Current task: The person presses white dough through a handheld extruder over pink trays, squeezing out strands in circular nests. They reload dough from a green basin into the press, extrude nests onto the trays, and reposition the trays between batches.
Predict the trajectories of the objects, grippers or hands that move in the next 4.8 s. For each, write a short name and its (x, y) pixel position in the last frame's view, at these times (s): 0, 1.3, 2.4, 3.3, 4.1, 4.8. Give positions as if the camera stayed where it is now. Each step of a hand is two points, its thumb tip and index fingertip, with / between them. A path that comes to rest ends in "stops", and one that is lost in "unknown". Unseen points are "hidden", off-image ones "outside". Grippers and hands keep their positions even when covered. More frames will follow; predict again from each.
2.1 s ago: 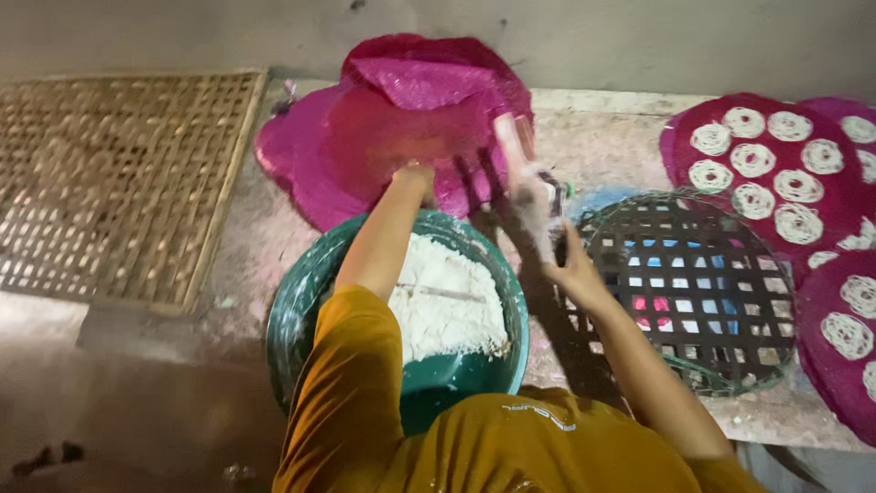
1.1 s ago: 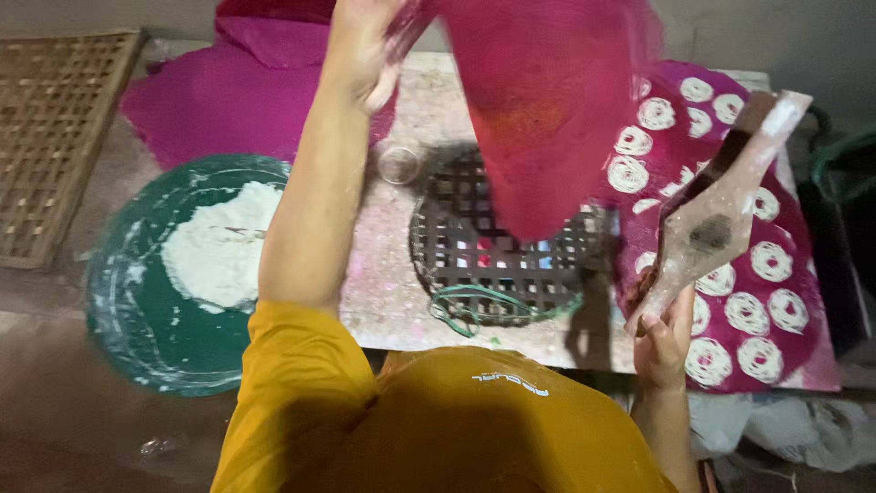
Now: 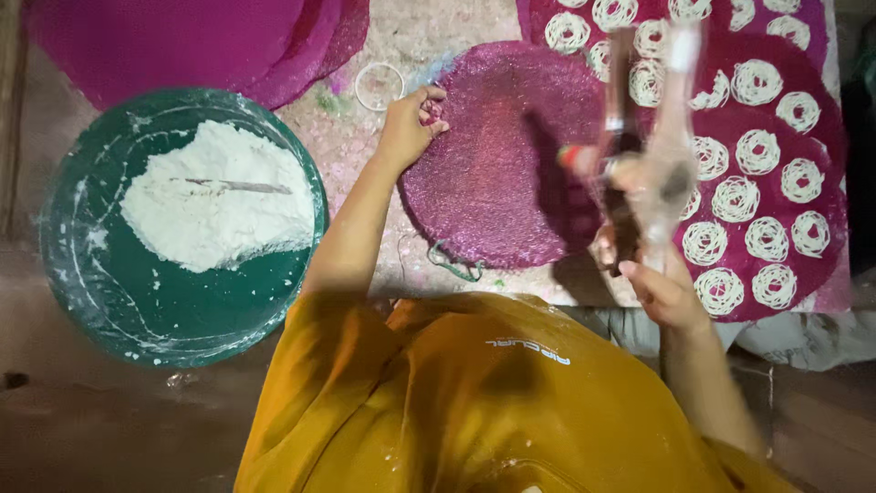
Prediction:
wooden dough press: (664, 181) (509, 164) (536, 135) (459, 124) (476, 90) (476, 77)
left hand: (448, 124)/(444, 90) (381, 100)/(401, 117) (421, 162)/(436, 138) (322, 80)/(360, 98) (403, 116)/(429, 113) (358, 18)/(382, 43)
right hand: (627, 264)/(619, 217) (546, 190)/(575, 235) (566, 163)/(569, 201) (493, 139)/(527, 173) (507, 112)/(517, 129) (508, 94)/(533, 117)

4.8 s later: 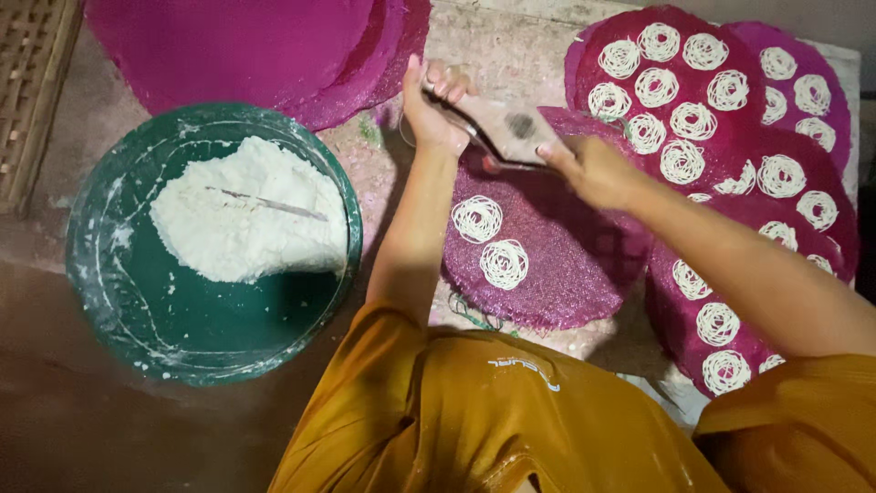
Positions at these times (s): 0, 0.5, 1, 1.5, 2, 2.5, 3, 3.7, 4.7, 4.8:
wooden dough press: (517, 130) (515, 129) (539, 112) (551, 74) (371, 381) (225, 331) (143, 261) (181, 241) (185, 265) (174, 258)
flat wooden spatula: (272, 204) (272, 204) (272, 204) (272, 204) (272, 204) (272, 204) (272, 204) (272, 204) (219, 161) (229, 152)
left hand: (413, 58)/(432, 84) (410, 68)/(433, 88) (456, 79)/(480, 97) (487, 115)/(477, 95) (311, 477)/(388, 444) (137, 370)/(170, 342) (211, 266)/(201, 251) (221, 258)/(201, 234) (208, 316)/(216, 296) (207, 305)/(213, 285)
right hand: (546, 151)/(564, 174) (546, 145)/(567, 173) (568, 131)/(580, 158) (566, 121)/(574, 114) (455, 366)/(463, 302) (359, 226)/(347, 213) (195, 254)/(146, 219) (273, 192)/(240, 176) (267, 161)/(224, 150) (275, 151)/(234, 134)

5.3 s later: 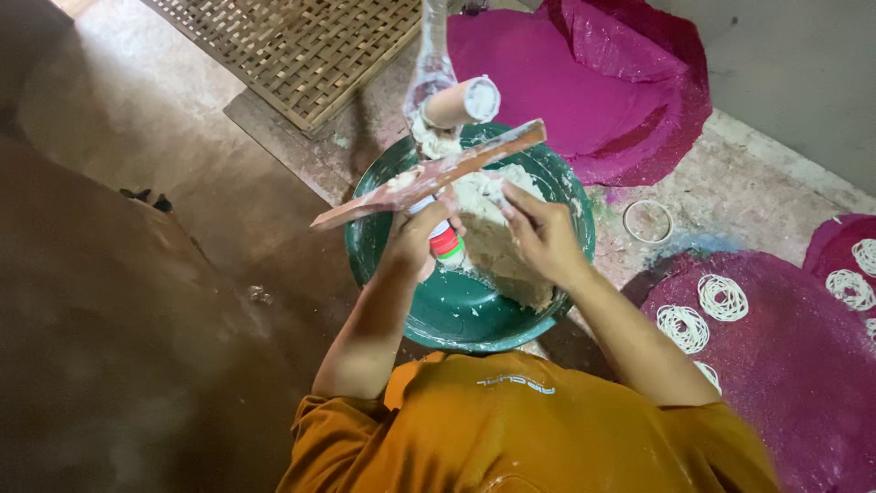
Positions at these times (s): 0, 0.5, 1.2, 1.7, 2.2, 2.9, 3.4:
wooden dough press: (427, 167) (424, 195) (409, 212) (403, 190) (392, 197) (589, 289) (642, 364)
flat wooden spatula: (493, 192) (501, 221) (422, 197) (457, 241) (468, 238) (510, 216) (510, 216)
left hand: (450, 207)/(451, 195) (437, 217)/(413, 167) (438, 221)/(421, 193) (418, 204)/(397, 165) (403, 217)/(390, 193) (541, 316)/(548, 275) (632, 389)/(651, 372)
right hand: (515, 211)/(507, 184) (552, 236)/(532, 220) (500, 261)/(461, 216) (511, 262)/(486, 240) (538, 279)/(498, 244) (716, 330)/(741, 262) (662, 404)/(702, 366)

